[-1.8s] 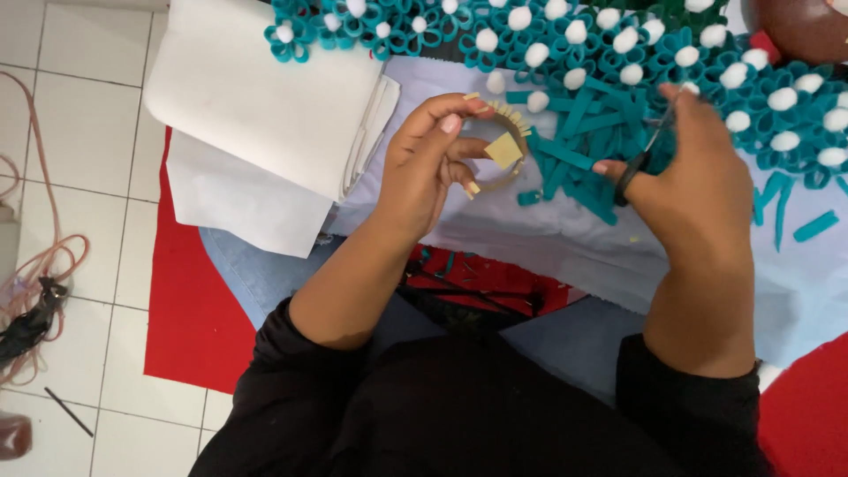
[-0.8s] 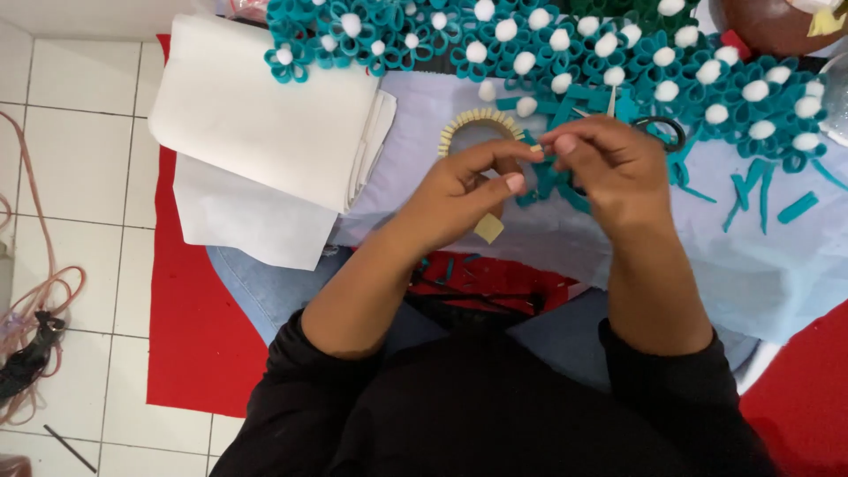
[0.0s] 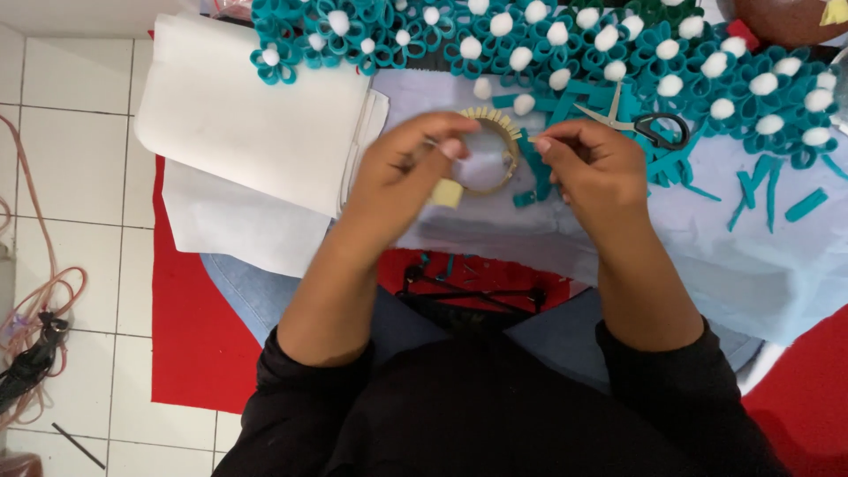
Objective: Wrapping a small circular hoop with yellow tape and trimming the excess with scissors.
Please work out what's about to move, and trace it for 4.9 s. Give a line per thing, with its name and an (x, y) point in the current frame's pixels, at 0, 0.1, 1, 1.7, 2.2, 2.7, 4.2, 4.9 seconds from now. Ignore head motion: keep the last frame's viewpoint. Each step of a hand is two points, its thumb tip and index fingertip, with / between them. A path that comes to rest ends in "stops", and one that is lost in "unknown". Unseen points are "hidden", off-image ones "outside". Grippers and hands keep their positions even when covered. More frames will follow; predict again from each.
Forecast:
square piece of yellow tape: (448, 193) (428, 176) (434, 157) (452, 174) (505, 144) (510, 131) (471, 109) (479, 114)
left hand: (460, 139)/(478, 118) (430, 127)/(446, 102) (432, 122)/(448, 107) (451, 133)/(467, 116) (478, 148)/(486, 112) (486, 165)/(499, 125) (476, 152)/(493, 125) (478, 150)/(499, 127)
right hand: (545, 143)/(543, 140) (541, 144)/(536, 141) (524, 141)/(524, 145) (526, 140)/(529, 139) (530, 151)/(529, 146) (510, 165)/(509, 162) (520, 144)/(522, 160) (527, 143)/(539, 155)

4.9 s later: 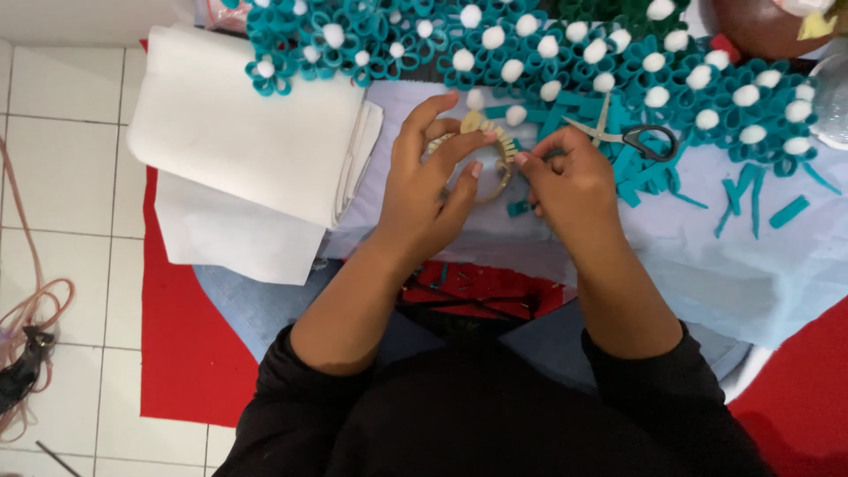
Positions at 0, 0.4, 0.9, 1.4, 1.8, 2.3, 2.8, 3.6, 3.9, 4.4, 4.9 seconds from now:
square piece of yellow tape: (473, 123) (503, 130) (515, 136) (513, 131) (495, 138) (491, 142) (491, 146) (491, 145) (492, 146) (498, 141) (498, 167)
left hand: (472, 159)/(493, 136) (482, 168)/(489, 133) (494, 181)/(503, 145) (497, 179)/(511, 153) (474, 161)/(493, 147) (469, 158)/(488, 147) (470, 160)/(488, 149) (467, 161)/(488, 150) (469, 161)/(489, 152) (465, 160)/(480, 141) (467, 161)/(458, 111)
right hand: (519, 151)/(532, 162) (544, 151)/(539, 140) (516, 177)/(508, 166) (516, 179)/(513, 173) (529, 172)/(517, 176) (527, 165)/(515, 170) (524, 160)/(516, 167) (522, 157)/(515, 166) (519, 162)/(519, 169) (601, 139)/(606, 118) (592, 139)/(613, 108)

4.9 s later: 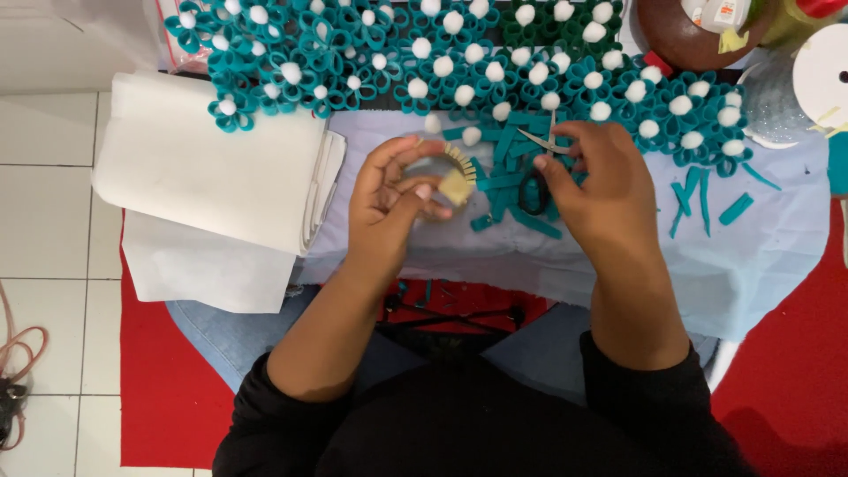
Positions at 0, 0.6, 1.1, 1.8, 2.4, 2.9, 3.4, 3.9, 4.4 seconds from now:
square piece of yellow tape: (456, 188) (468, 258) (445, 283) hidden hidden hidden hidden (474, 213) (463, 190)
left hand: (426, 185)/(414, 138) (470, 227)/(488, 179) (463, 239)/(473, 189) (458, 240)/(461, 192) (460, 239)/(463, 191) (456, 237)/(462, 189) (459, 242)/(466, 189) (454, 202)/(461, 159) (445, 192)/(442, 155)
right hand: (543, 157)/(559, 128) (496, 181)/(494, 176) (495, 194)/(489, 198) (487, 194)/(481, 192) (487, 190)/(481, 185) (488, 191)/(482, 187) (529, 174)/(519, 167) (546, 190)/(572, 126) (560, 193)/(571, 137)

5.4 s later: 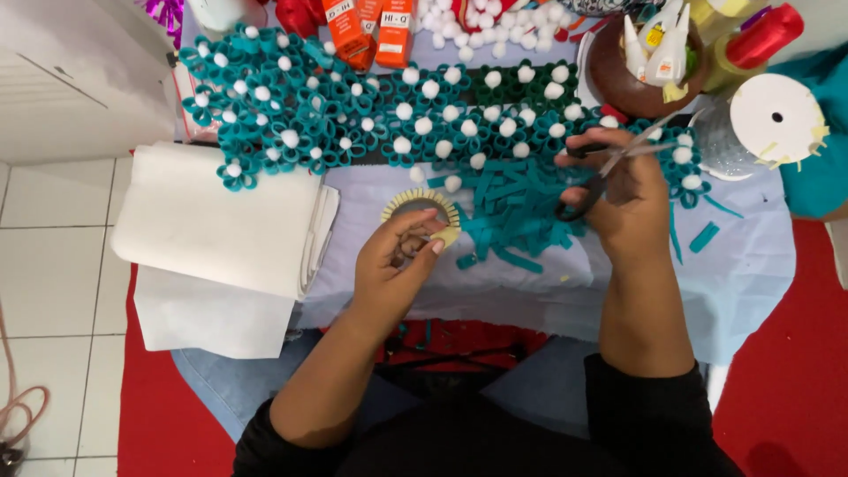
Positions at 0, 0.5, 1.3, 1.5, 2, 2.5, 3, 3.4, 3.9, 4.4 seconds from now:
black-handled scissors: (612, 162) (503, 222) (506, 230) (508, 226) (498, 210) (444, 242) (443, 242) (444, 241) stops
square piece of yellow tape: (448, 236) (451, 241) (455, 243) (456, 241) (434, 220) (409, 210) (416, 213) (419, 214) (419, 212) (399, 207)
left hand: (438, 243)/(432, 211) (447, 244)/(440, 210) (450, 244)/(448, 216) (447, 242)/(446, 217) (422, 229)/(418, 214) (409, 220)/(398, 209) (418, 225)/(405, 213) (421, 224)/(410, 215) (419, 224)/(408, 214) (403, 216)/(389, 200)
right hand: (555, 194)/(593, 135) (461, 247)/(487, 206) (466, 235)/(485, 216) (465, 237)/(491, 212) (467, 237)/(482, 188) (440, 279)/(445, 243) (437, 277)/(438, 245) (435, 275)/(436, 246) (436, 274)/(438, 240) (444, 278)/(446, 234)

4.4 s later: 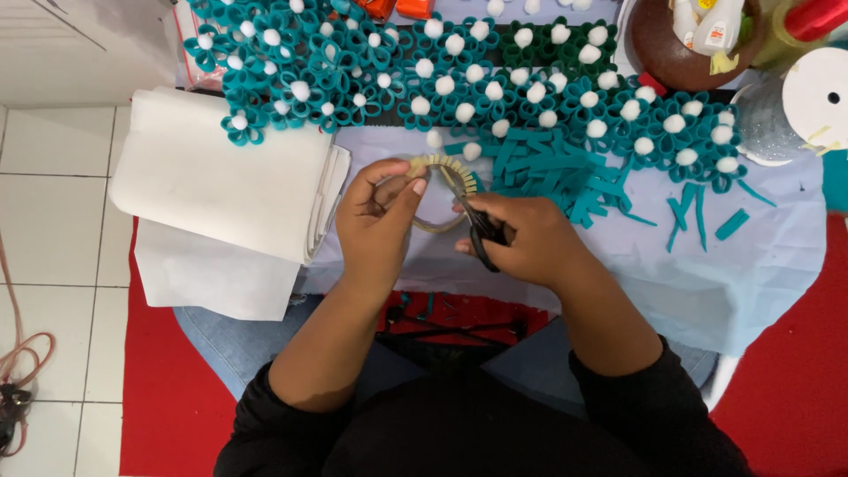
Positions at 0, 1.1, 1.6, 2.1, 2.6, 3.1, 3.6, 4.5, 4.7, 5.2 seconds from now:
black-handled scissors: (469, 211) (452, 236) (474, 206) (480, 207) (485, 200) stops
square piece of yellow tape: (416, 172) (420, 163) (424, 156) (452, 172) stops
thin yellow tape strip: hidden hidden (429, 209) (436, 227) stops
left hand: (421, 181)/(406, 164) (423, 187)/(407, 159) (422, 192)/(400, 161) (436, 198)/(420, 162) stops
right hand: (458, 250)/(464, 204) (457, 269)/(440, 225) (464, 251)/(471, 201) (473, 242)/(478, 197) (477, 238)/(480, 190) stops

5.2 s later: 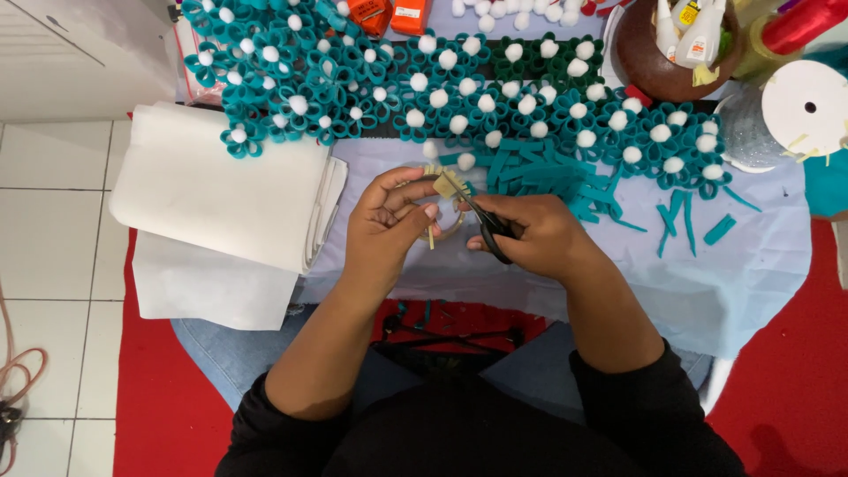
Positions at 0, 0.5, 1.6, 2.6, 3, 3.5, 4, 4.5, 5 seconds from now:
black-handled scissors: (476, 208) (485, 199) (465, 232) (464, 238) (467, 233) (476, 209) stops
square piece of yellow tape: (445, 186) (444, 189) (402, 153) (405, 168) (398, 170) (429, 171) (447, 183) stops
thin yellow tape strip: (432, 237) (431, 239) (435, 214) (437, 219) (426, 202) (437, 224) (446, 237) stops
thin yellow tape strip: hidden hidden (441, 209) (441, 213) (428, 194) (441, 222) (451, 236) stops
left hand: (433, 210)/(419, 173) (433, 209)/(419, 174) (414, 200)/(399, 166) (422, 203)/(400, 166) (411, 193)/(388, 166) (422, 203)/(401, 164) (440, 215)/(422, 168) stops
right hand: (470, 244)/(471, 201) (473, 229)/(477, 186) (458, 266)/(452, 213) (461, 274)/(449, 223) (470, 261)/(457, 216) (465, 244)/(466, 196) stops

